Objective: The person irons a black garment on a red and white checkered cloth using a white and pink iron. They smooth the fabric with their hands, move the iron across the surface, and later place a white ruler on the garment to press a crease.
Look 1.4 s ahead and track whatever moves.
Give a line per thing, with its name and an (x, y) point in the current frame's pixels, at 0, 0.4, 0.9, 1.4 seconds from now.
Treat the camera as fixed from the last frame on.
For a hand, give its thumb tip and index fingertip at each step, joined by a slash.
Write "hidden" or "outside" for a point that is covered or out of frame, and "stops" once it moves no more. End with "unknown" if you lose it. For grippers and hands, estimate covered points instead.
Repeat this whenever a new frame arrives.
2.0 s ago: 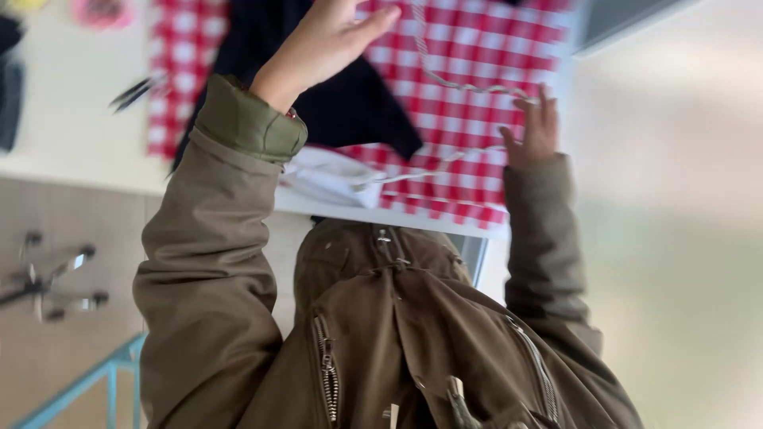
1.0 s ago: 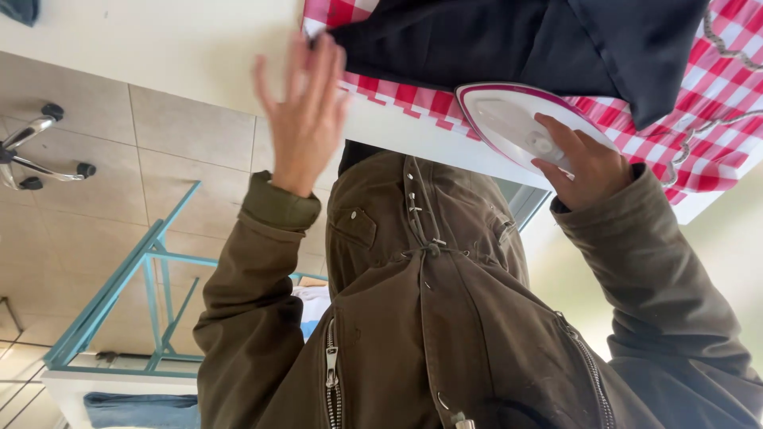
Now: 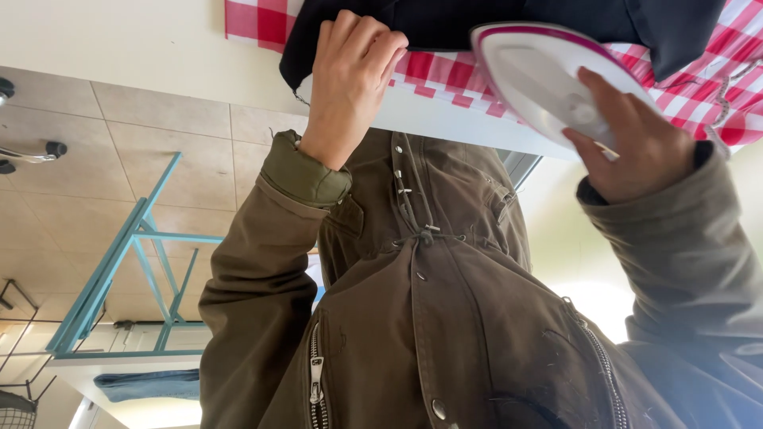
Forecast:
white and pink iron: (563, 93) (559, 151) (520, 123) (516, 114)
black garment: (489, 18) (452, 17) (357, 19) (356, 15)
left hand: (406, 47)/(398, 45) (419, 48)/(417, 35) (420, 37)/(416, 36) (438, 39)/(432, 33)
right hand: (565, 131)/(586, 73) (567, 188)/(596, 164) (503, 166)/(535, 143) (500, 157)/(532, 136)

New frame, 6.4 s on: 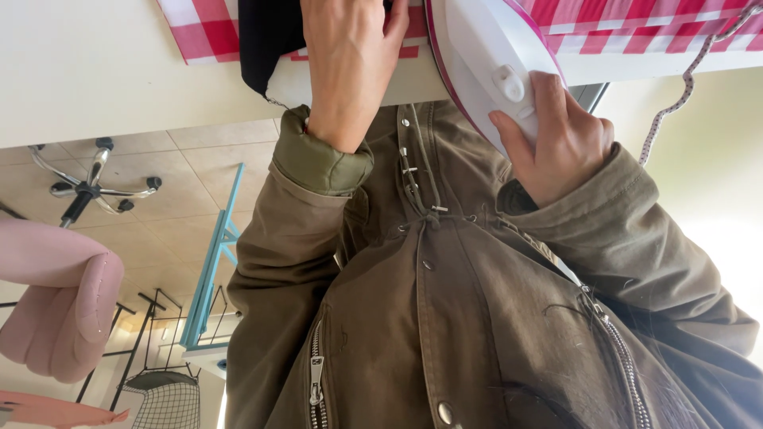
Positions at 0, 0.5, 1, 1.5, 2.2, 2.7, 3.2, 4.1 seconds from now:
white and pink iron: (495, 66) (494, 66) (503, 62) (501, 63) (514, 65) (513, 66) (513, 64) (517, 60)
black garment: hidden hidden (281, 33) (276, 24) (323, 6) (323, 0) (331, 3) outside
right hand: (492, 117)/(533, 83) (492, 115)/(533, 82) (500, 111)/(539, 82) (500, 120)/(538, 81) (508, 122)/(549, 91) (509, 118)/(551, 90) (505, 116)/(549, 83) (509, 116)/(553, 83)

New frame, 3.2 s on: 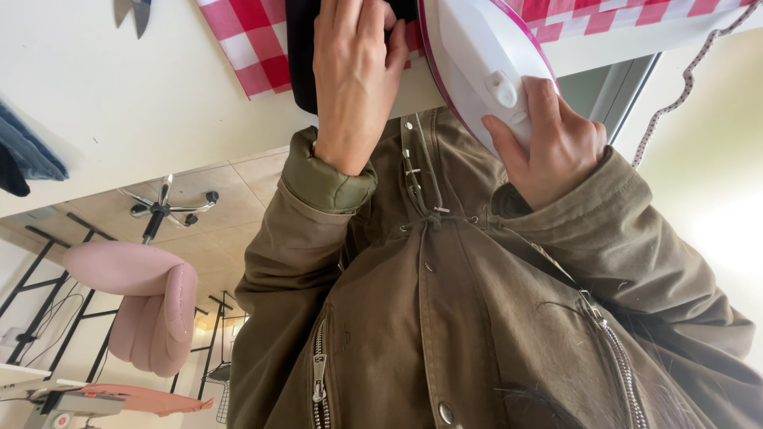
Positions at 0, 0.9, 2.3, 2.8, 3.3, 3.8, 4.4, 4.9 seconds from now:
black garment: (303, 36) (385, 11) (398, 9) (397, 7) (390, 10) (389, 14) (393, 18) (377, 5)
left hand: (399, 20)/(385, 13) (388, 34)/(372, 29) (398, 24)/(380, 24) (381, 33)/(376, 24) (380, 33)/(367, 33) (382, 37)/(366, 37) (387, 31)/(374, 24) (371, 30)/(358, 25)

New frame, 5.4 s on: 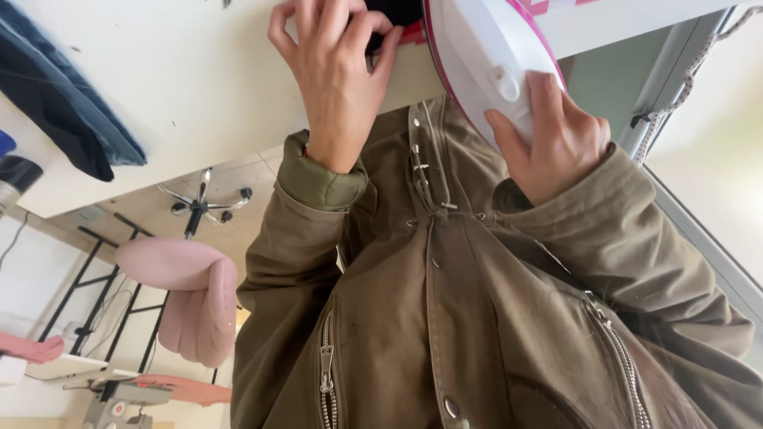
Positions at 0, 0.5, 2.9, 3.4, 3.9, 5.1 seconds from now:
white and pink iron: (492, 63) (485, 71) (489, 79) (488, 81) (483, 79) (481, 72)
black garment: (396, 11) (396, 12) (386, 31) (419, 32) (400, 27) (397, 24)
right hand: (491, 120)/(528, 82) (483, 126)/(521, 91) (485, 128)/(523, 98) (484, 130)/(522, 103) (481, 126)/(520, 100) (479, 121)/(519, 94)

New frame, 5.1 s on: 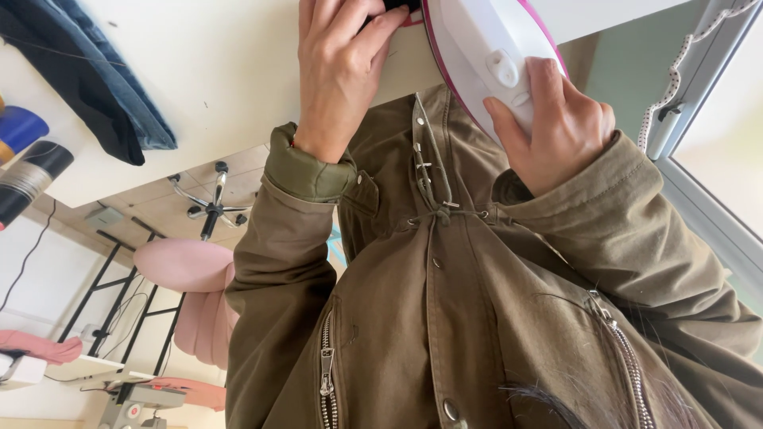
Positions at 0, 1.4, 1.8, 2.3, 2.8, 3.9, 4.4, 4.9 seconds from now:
white and pink iron: (490, 54) (483, 53) (479, 52) (475, 54) (474, 56) stops
black garment: (402, 6) (385, 5) (385, 7) (383, 7) (388, 7) stops
left hand: (384, 28)/(398, 10) (377, 34)/(385, 16) (381, 28)/(381, 13) (377, 26)/(362, 6) (376, 26)/(369, 19) (390, 23)/(379, 22) (385, 26)/(370, 37) (385, 27)/(372, 37)
right hand: (489, 106)/(531, 75) (485, 106)/(522, 67) (480, 105)/(519, 64) (478, 108)/(515, 69) (477, 111)/(514, 73) (476, 112)/(518, 64) (479, 114)/(518, 72) (471, 114)/(515, 66)

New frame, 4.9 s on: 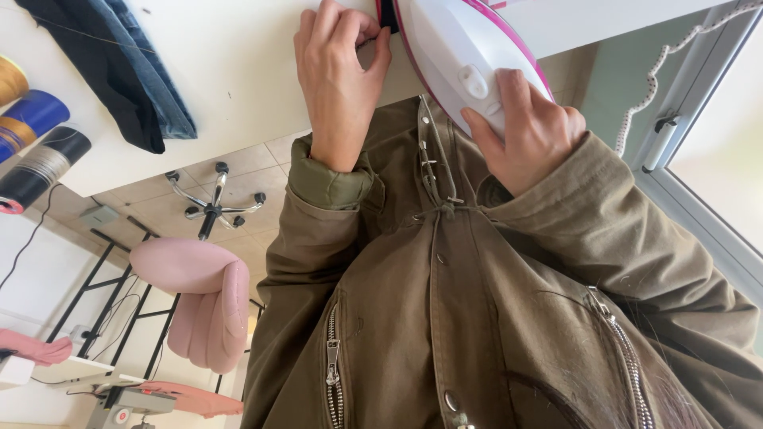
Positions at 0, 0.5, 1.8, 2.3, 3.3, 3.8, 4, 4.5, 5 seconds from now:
white and pink iron: (465, 63) (470, 64) (486, 64) (486, 61) (488, 67) (521, 104) (592, 80) (550, 73) (551, 75)
black garment: (387, 14) outside outside outside outside outside outside outside outside
left hand: (382, 31)/(370, 42) (391, 30)/(373, 34) (416, 42)/(410, 43) (414, 40)/(406, 42) (413, 39)/(404, 47) (409, 39)/(402, 49) (411, 36)/(401, 47) (441, 85)/(455, 62) (477, 98)/(458, 37)
right hand: (465, 115)/(507, 68) (471, 119)/(506, 89) (487, 113)/(522, 85) (485, 113)/(521, 86) (489, 120)/(525, 92) (534, 141)/(563, 126) (591, 123)/(626, 105) (552, 121)/(591, 93) (549, 127)/(592, 101)

